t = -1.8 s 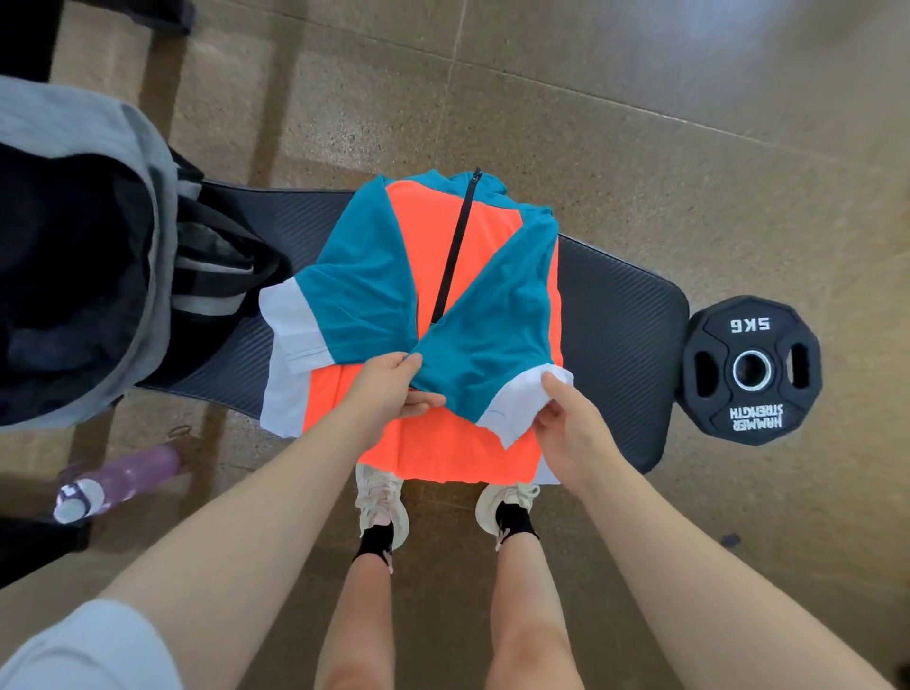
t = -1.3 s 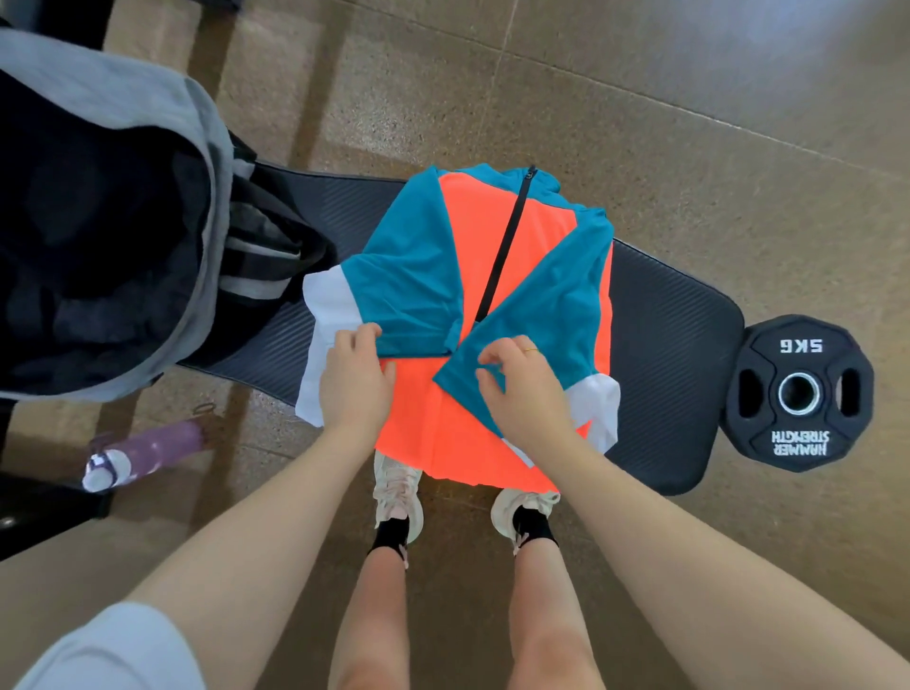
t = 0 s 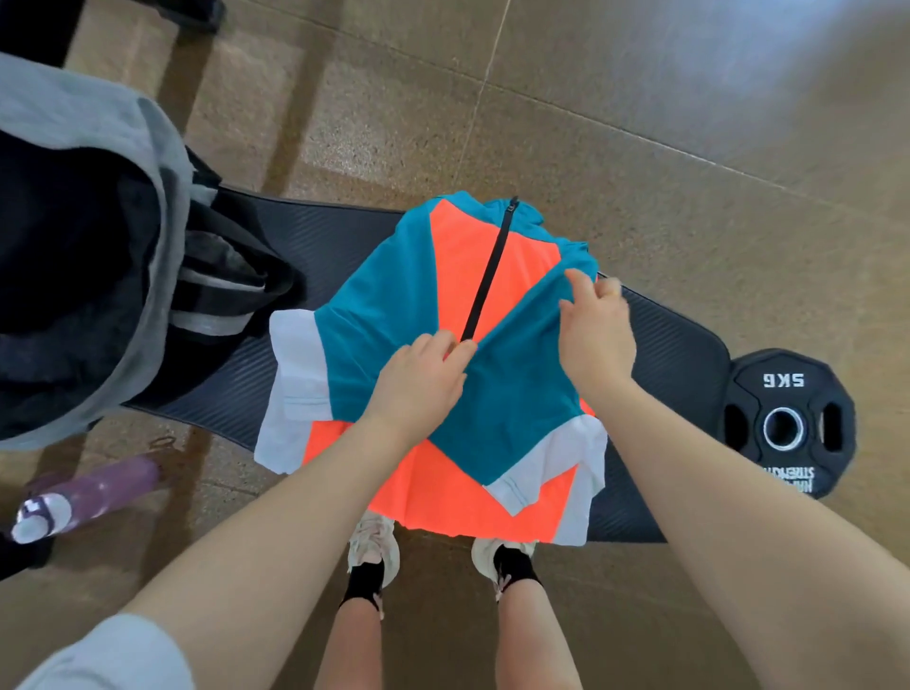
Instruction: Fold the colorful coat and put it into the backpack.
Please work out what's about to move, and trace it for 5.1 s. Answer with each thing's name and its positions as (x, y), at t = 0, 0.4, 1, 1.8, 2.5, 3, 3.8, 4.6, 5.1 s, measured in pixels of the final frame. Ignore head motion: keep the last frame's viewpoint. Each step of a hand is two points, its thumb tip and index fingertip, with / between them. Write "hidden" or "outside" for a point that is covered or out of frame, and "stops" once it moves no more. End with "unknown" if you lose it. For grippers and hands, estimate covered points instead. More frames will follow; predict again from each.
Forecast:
orange, teal and white coat: (452, 373) (467, 371) (455, 371) (465, 407) (442, 413) (425, 401) (415, 398) (424, 396) (430, 425)
left hand: (458, 378)/(459, 358) (515, 337)/(522, 277) (501, 454)/(481, 387) (514, 542)/(508, 542) (509, 571)/(496, 544) (431, 552)/(422, 530) (410, 580)/(385, 557) (285, 437)/(237, 425) (315, 478)/(304, 483)
right hand: (569, 299)/(575, 272) (598, 252)/(602, 255) (564, 470)/(574, 416) (632, 463)/(606, 429) (605, 432)/(589, 428) (485, 397)/(462, 370) (500, 440)/(485, 435) (312, 332)/(283, 295) (353, 328)/(344, 333)

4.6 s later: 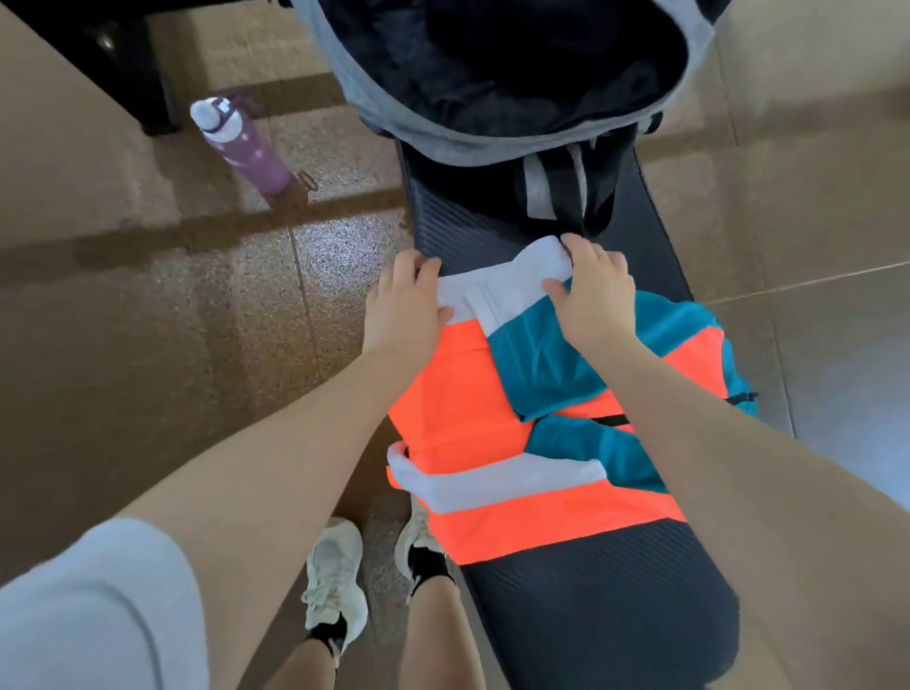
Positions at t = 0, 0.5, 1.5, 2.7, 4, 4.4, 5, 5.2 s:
orange, teal and white coat: (547, 405) (545, 431) (579, 442) (592, 428) (557, 438) (531, 436) (505, 432) (495, 440)
left hand: (444, 300)/(431, 252) (427, 347)/(421, 341) (508, 380)/(538, 353) (602, 347)/(622, 356) (412, 392)/(404, 364) (410, 396)/(420, 383) (345, 412)/(358, 412) (340, 412)/(346, 412)
right hand: (552, 275)/(569, 233) (595, 314)/(589, 308) (619, 393)/(633, 361) (641, 469)/(651, 448) (427, 545)/(424, 535) (427, 492)/(444, 493) (385, 493)/(381, 492) (372, 495)/(368, 493)

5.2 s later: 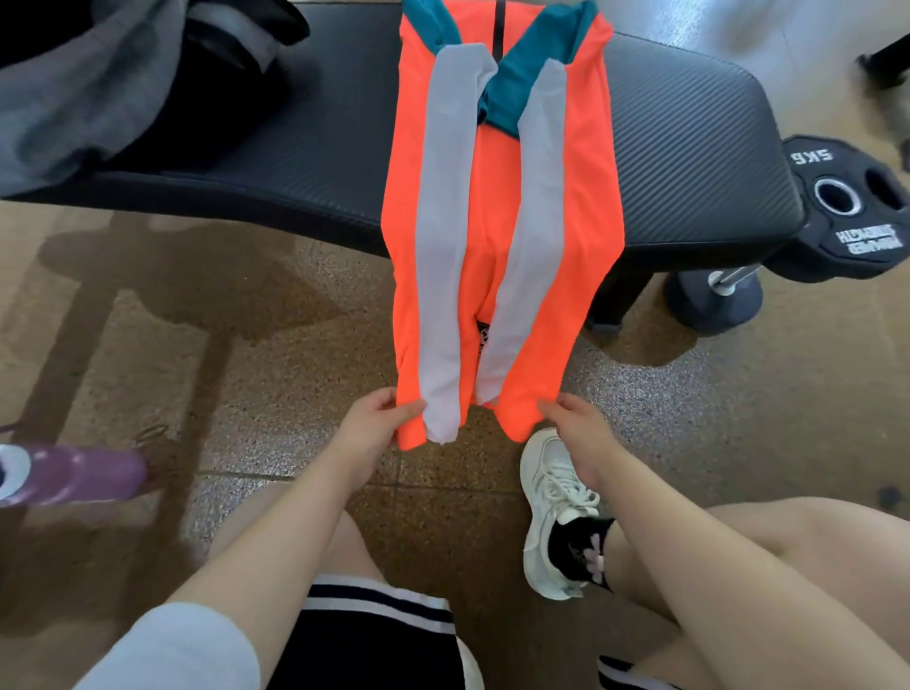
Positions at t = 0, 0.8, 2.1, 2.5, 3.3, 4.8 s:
orange, teal and white coat: (498, 221) (508, 176) (488, 133) (505, 90) (513, 84) (508, 187)
left hand: (424, 406)/(425, 398) (418, 308)/(455, 245) outside (412, 91)/(393, 79) (390, 131)/(363, 138) (415, 27)/(410, 35)
right hand: (533, 404)/(529, 407) (629, 289)/(597, 221) outside/(587, 3) (583, 86)/(590, 83) (623, 146)/(635, 177) (613, 46)/(613, 37)

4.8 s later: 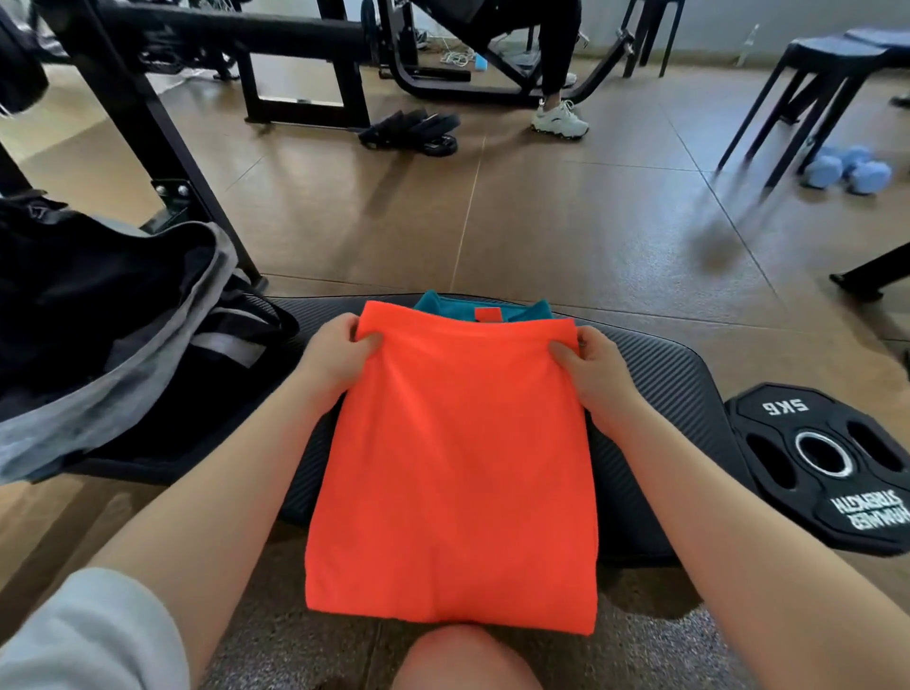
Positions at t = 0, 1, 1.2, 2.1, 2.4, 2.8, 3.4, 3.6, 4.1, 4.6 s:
orange, teal and white coat: (458, 462) (467, 451) (466, 452) (458, 440) (449, 500) (470, 461) (474, 420) (474, 420) (467, 426) (469, 410)
left hand: (378, 333)/(376, 336) (458, 378)/(445, 312) (458, 386)/(447, 313) (345, 534)/(372, 501) (333, 541)/(324, 522) (349, 388)/(350, 396) (381, 373)/(363, 378) (378, 407)/(349, 403) (371, 397)/(349, 410) (365, 325)/(350, 319)
right hand: (551, 345)/(548, 340) (483, 365)/(490, 317) (525, 354)/(543, 315) (547, 559)/(534, 513) (576, 615)/(576, 559) (571, 407)/(570, 395) (578, 379)/(584, 390) (563, 411)/(573, 425) (579, 409)/(586, 433) (578, 346)/(579, 364)

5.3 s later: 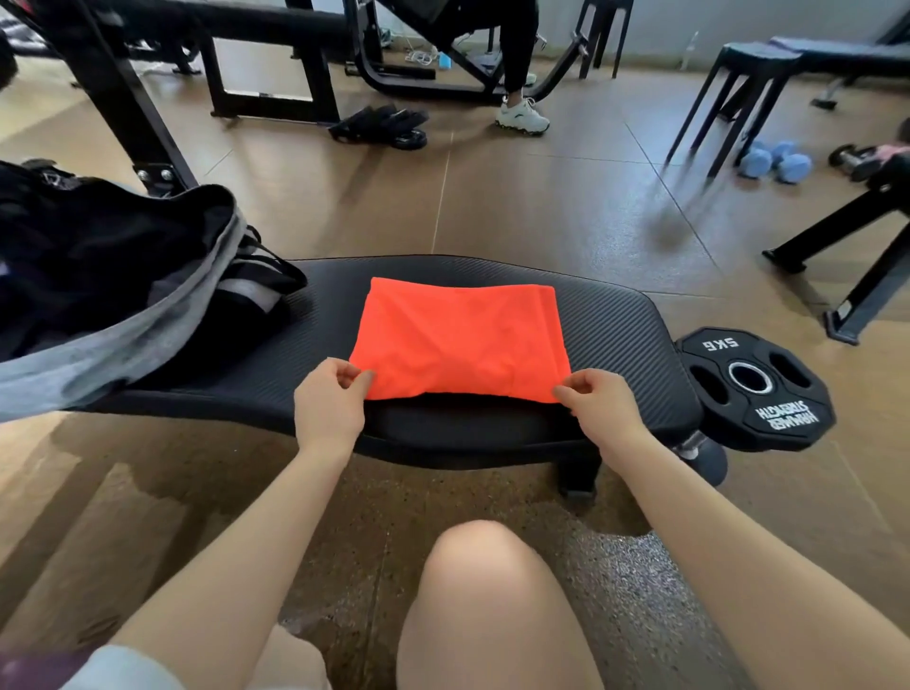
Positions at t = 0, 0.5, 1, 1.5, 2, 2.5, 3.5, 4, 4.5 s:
orange, teal and white coat: (462, 341) (466, 359) (461, 387) (459, 369) (458, 347) (469, 380) (438, 359) (414, 362) (422, 391)
left hand: (369, 365)/(357, 371) (351, 372)/(332, 369) (449, 349)/(425, 292) (436, 416)/(417, 353) (372, 378)/(379, 350) (370, 298)/(368, 310) (427, 337)/(413, 288) (385, 341)/(359, 304) (359, 323)/(322, 315)
right hand: (551, 385)/(552, 386) (577, 381)/(578, 358) (459, 351)/(464, 304) (506, 396)/(498, 352) (543, 380)/(539, 354) (537, 306)/(541, 320) (444, 300)/(458, 290) (383, 315)/(364, 305) (371, 361)/(364, 302)

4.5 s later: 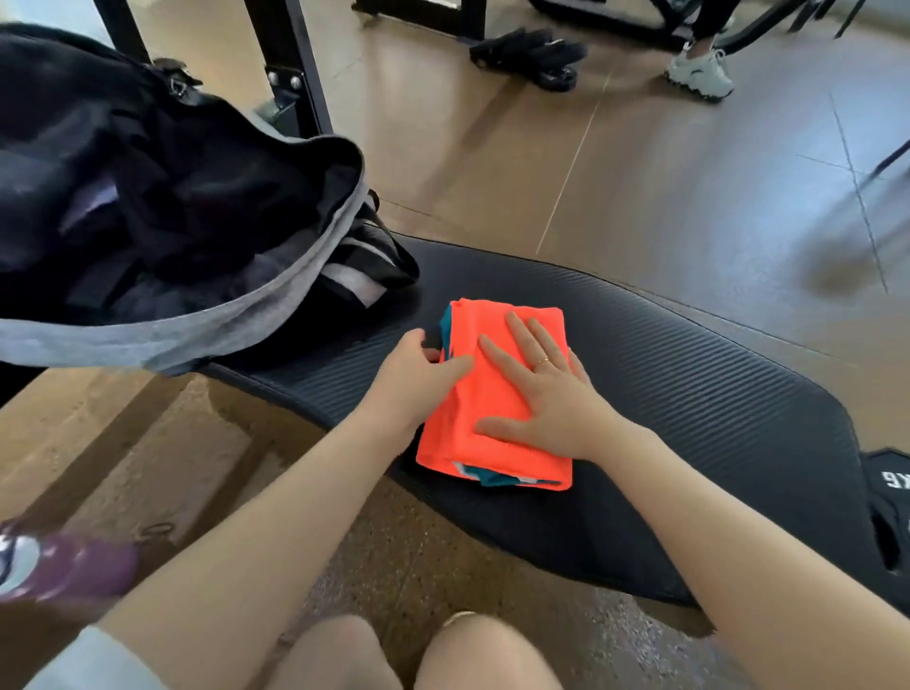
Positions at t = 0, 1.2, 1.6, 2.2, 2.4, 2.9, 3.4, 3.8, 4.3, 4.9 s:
orange, teal and white coat: (498, 394) (204, 277) (246, 298) (241, 324) (227, 306) (204, 299) stops
gray and black backpack: (178, 213) (178, 213) (178, 213) (130, 226) (115, 198) (133, 208) (107, 175) (101, 188) (109, 201) outside
left hand: (469, 357)/(425, 325) (51, 55)/(51, 55) (142, 177)/(131, 148) (277, 232)/(268, 174) (263, 198)/(259, 156) (94, 238)/(111, 224) outside outside outside outside
right hand: (475, 423)/(481, 330) (143, 109)/(188, 110) (208, 178)/(258, 171) (332, 154)/(327, 156) (301, 124)/(308, 133) (382, 260)/(364, 253) (203, 125)/(218, 138) outside/(41, 59) outside outside

